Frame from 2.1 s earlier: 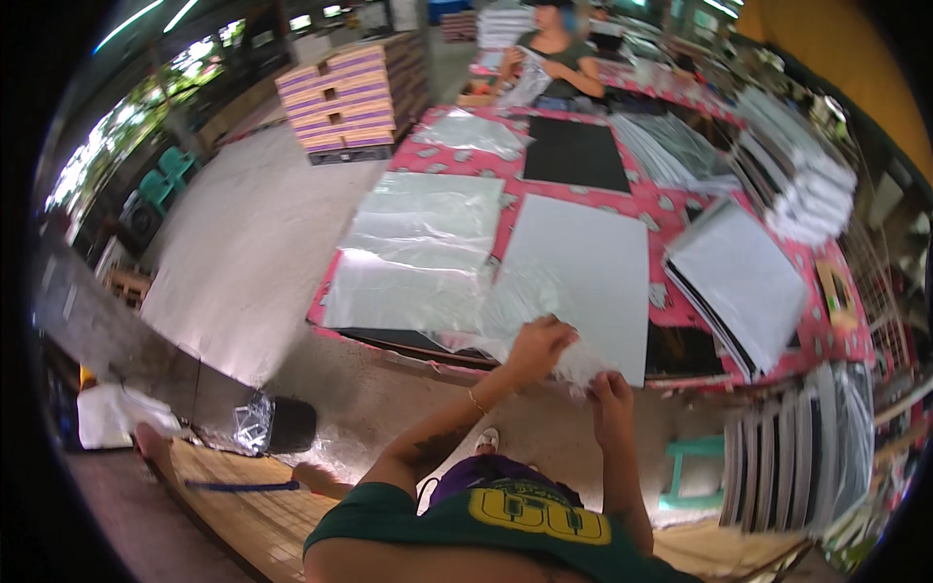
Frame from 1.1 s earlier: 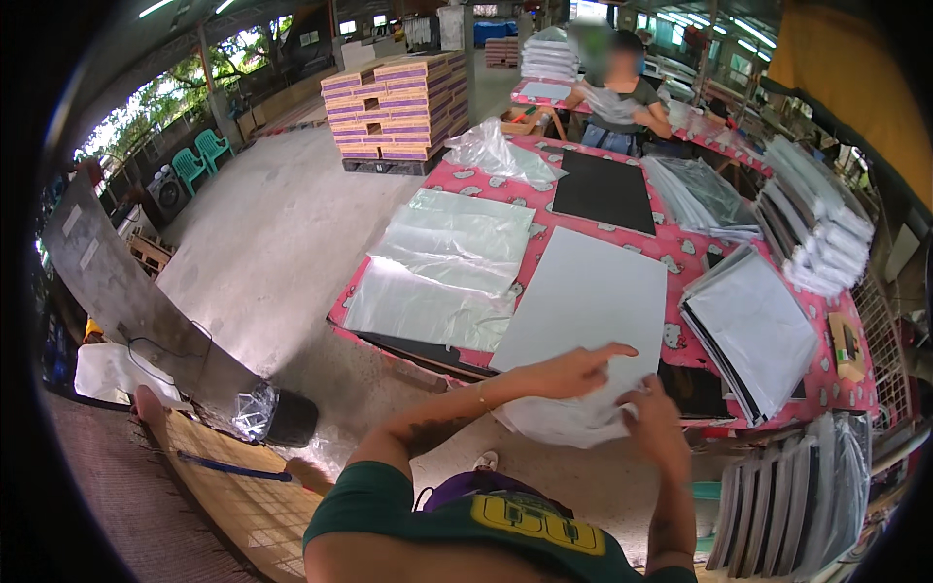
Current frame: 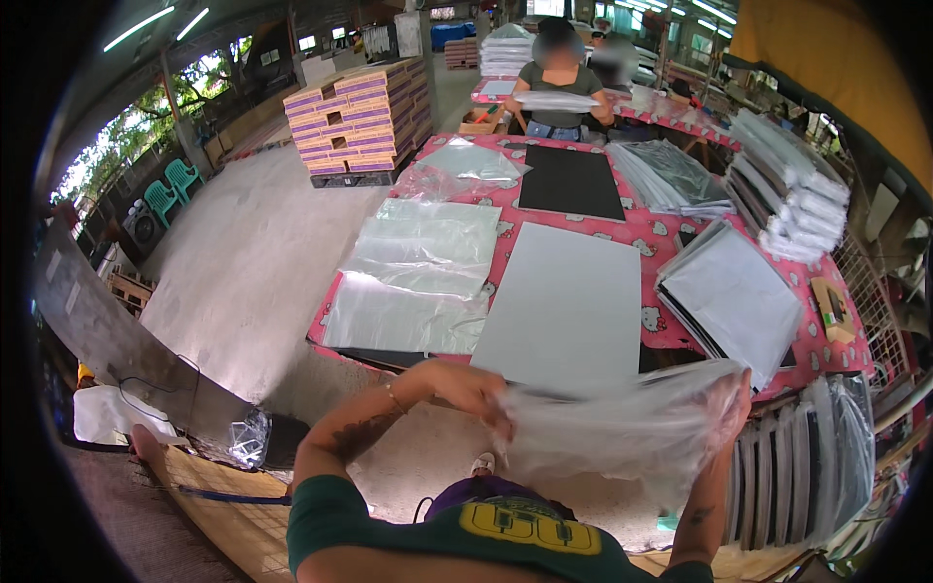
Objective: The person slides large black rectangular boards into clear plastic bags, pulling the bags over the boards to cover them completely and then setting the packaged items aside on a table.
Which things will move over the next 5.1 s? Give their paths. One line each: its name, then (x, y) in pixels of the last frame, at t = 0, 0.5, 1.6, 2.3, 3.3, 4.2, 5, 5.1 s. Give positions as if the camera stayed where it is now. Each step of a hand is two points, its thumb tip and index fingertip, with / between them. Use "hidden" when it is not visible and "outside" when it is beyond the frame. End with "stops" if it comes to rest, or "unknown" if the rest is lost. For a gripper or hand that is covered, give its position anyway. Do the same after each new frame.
black and white board: (564, 303) (564, 303) (583, 322) (601, 202) (730, 263) (729, 302) stops
clear plastic bag: (620, 423) (524, 404) (553, 408) (613, 166) (730, 266) (729, 302) stops
pile of clear plastic bags: (415, 280) (415, 280) (415, 280) (415, 280) (415, 280) (425, 276) (396, 270) (416, 287)
left hand: (516, 410)/(500, 414) (454, 331)/(480, 336) (468, 374)/(474, 357) (477, 152)/(487, 144) (637, 275)/(637, 285) (426, 298)/(425, 303) (366, 252)/(367, 248) (418, 299)/(417, 293)
right hand: (733, 374)/(715, 380) (628, 470)/(630, 465) (643, 429)/(650, 415) (720, 235)/(713, 230) (762, 340)/(764, 343) (442, 321)/(440, 323) (467, 318)/(465, 321) (470, 331)/(466, 334)

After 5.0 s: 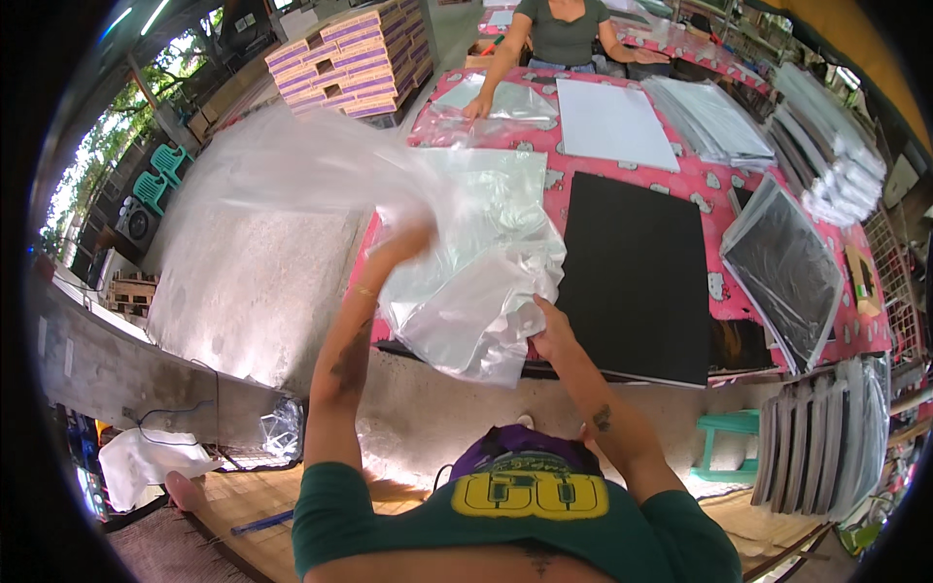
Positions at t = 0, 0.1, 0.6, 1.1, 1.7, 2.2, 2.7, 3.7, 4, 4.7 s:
clear plastic bag: (488, 306) (496, 307) (586, 300) (696, 338) (689, 339) (689, 339) (689, 390) (710, 400) (707, 396) (675, 412)
pile of clear plastic bags: (445, 248) (468, 263) (447, 264) (481, 256) (502, 263) (496, 265) (518, 264) stops
left hand: (407, 232)/(406, 225) (474, 280)/(469, 270) (393, 207)/(390, 203) (503, 257)/(506, 243) (507, 261)/(512, 242) (361, 228)/(373, 224) (547, 320)/(535, 293) (687, 405)/(680, 397) (673, 357)/(669, 358) (668, 392)/(695, 341)
right hand: (533, 297)/(526, 296) (537, 312)/(529, 312) (700, 326)/(680, 315) (793, 383)/(784, 363) (750, 373)/(745, 370) (811, 377)/(798, 363) (778, 387)/(774, 386) (714, 413)/(707, 409) (744, 423)/(741, 401) (714, 400)/(726, 397)

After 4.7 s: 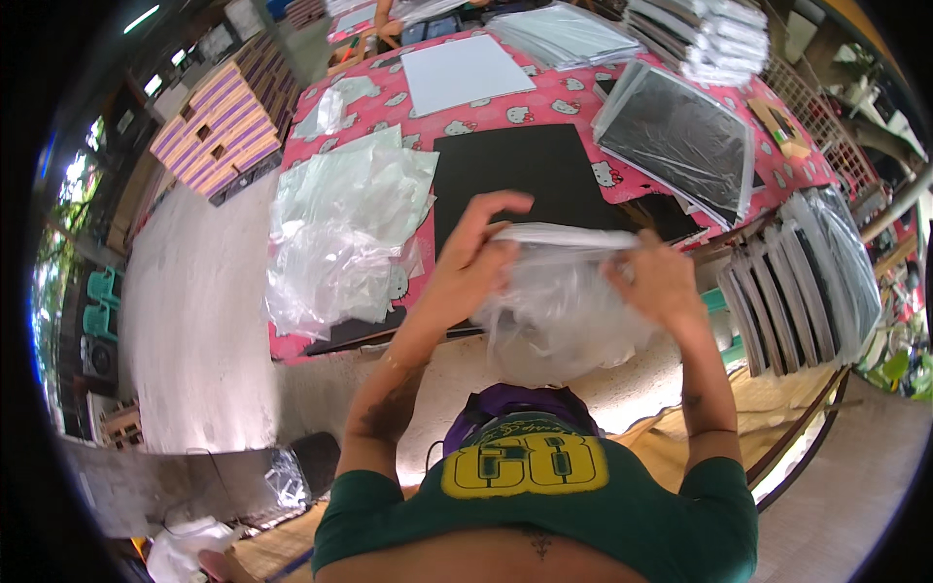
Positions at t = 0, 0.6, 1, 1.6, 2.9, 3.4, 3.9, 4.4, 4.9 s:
black and white board: (522, 189) (522, 189) (522, 189) (522, 189) (514, 123) (515, 82) (530, 71) (540, 88) (652, 112)
clear plastic bag: (561, 299) (479, 325) (534, 307) (522, 354) (513, 68) (530, 15) (544, 19) (541, 78) (653, 110)
left hand: (522, 277)/(529, 216) (371, 294)/(385, 286) (429, 338)/(441, 347) (389, 309)/(405, 303) (278, 118)/(295, 104) (348, 25)/(366, 22) (391, 26)/(394, 25) (425, 175)/(429, 176) (536, 136)/(538, 141)
right hand: (612, 272)/(629, 266) (685, 299)/(657, 286) (689, 252)/(653, 236) (642, 379)/(624, 377) (732, 100)/(713, 79) (653, 80)/(641, 74) (667, 88)/(655, 83) (613, 209)/(609, 209) (706, 184)/(700, 186)

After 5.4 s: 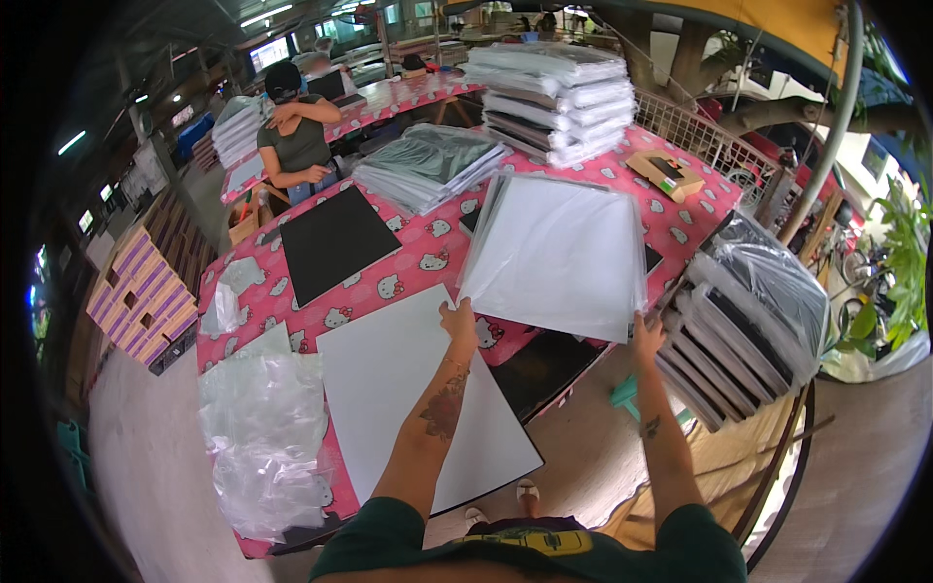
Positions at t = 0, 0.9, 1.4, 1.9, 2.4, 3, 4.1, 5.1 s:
black and white board: (557, 255) (541, 276) stops
clear plastic bag: (557, 255) (541, 276) stops
clear plastic bag: hidden hidden (310, 511) (371, 453) (345, 486) (393, 548) outside (457, 557)
left hand: (465, 302)/(450, 303) (261, 464)/(246, 442) (300, 440)/(289, 413) (324, 400)/(306, 392) (382, 443)/(376, 445) (373, 490)/(367, 472) (243, 541)/(260, 549) (372, 566)/(383, 558)
right hand: (638, 314)/(659, 315) (557, 383)/(555, 373) (334, 441)/(322, 434) (413, 389)/(409, 392) (396, 437)/(396, 432) (448, 483)/(431, 470) (574, 432)/(557, 448) (577, 444)/(553, 455)

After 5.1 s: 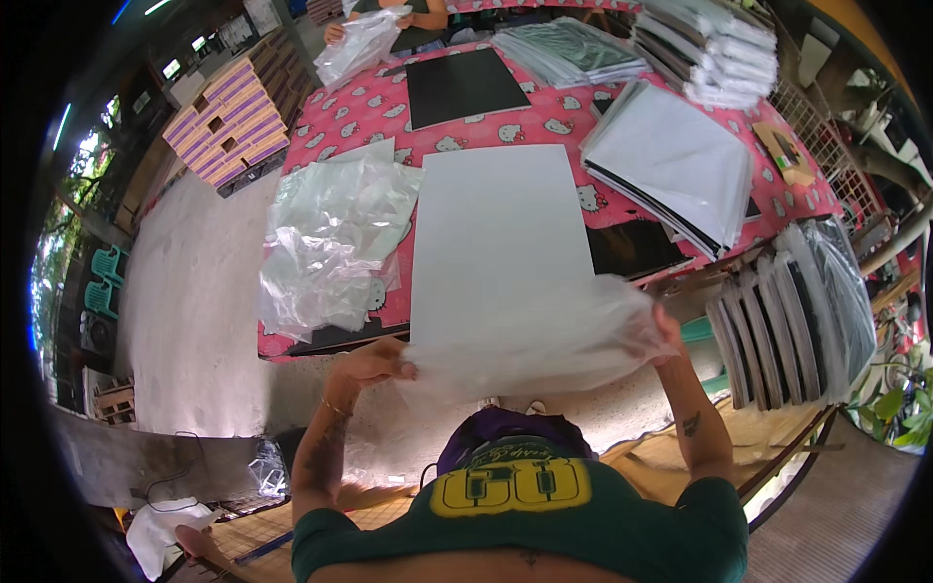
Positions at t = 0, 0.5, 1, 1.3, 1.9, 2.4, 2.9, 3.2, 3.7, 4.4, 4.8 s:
black and white board: (500, 245) (508, 246) (493, 255) (491, 110) (505, 112) (642, 101) (677, 154) (662, 152) (669, 159) stops
clear plastic bag: (532, 343) (511, 346) (487, 304) (497, 60) (506, 105) (642, 98) (680, 147) (661, 145) (673, 154) stops
clear plastic bag: hidden hidden hidden hidden hidden hidden hidden hidden (332, 265) (332, 259) (396, 200)
left hand: (409, 362)/(421, 363) (417, 346)/(409, 323) (302, 261)/(317, 238) (335, 111)/(342, 97) (390, 206)/(397, 200) (527, 152)/(525, 163) (592, 149)/(584, 151) (570, 167)/(570, 174) (341, 277)/(338, 272) (329, 197)/(334, 197) (292, 225)/(293, 222)
right hand: (654, 314)/(629, 316) (606, 338)/(608, 310) (706, 252)/(691, 206) (657, 102)/(641, 95) (610, 203)/(602, 199) (702, 207)/(700, 208) (697, 217)/(720, 204) (671, 221)/(681, 203) (472, 263)/(472, 239) (341, 260)/(346, 237) (461, 172)/(449, 175)

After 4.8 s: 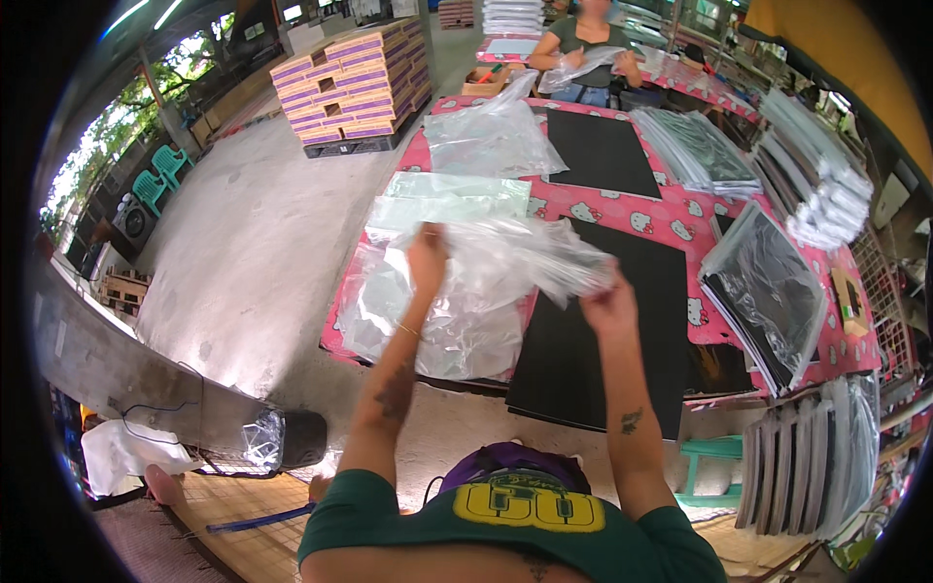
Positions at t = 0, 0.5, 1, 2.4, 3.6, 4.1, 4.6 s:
black and white board: (605, 332) (605, 332) (605, 332) (605, 332) (610, 327) (613, 353) (657, 196)
clear plastic bag: (532, 259) (720, 332) (697, 357) (656, 409) (578, 434) (606, 428) (687, 164)
pile of clear plastic bags: (437, 284) (451, 284) (437, 262) stops
left hand: (399, 239)/(400, 236) (487, 354)/(480, 327) (645, 352)/(639, 343) (556, 400)/(562, 388) (489, 404)/(490, 388) (491, 394)/(492, 356) (529, 164)/(531, 161)
right hand: (606, 255)/(592, 254) (827, 370)/(826, 358) (691, 397)/(693, 381) (735, 435)/(720, 419) (659, 453)/(664, 434) (711, 443)/(714, 418) (770, 262)/(762, 249)

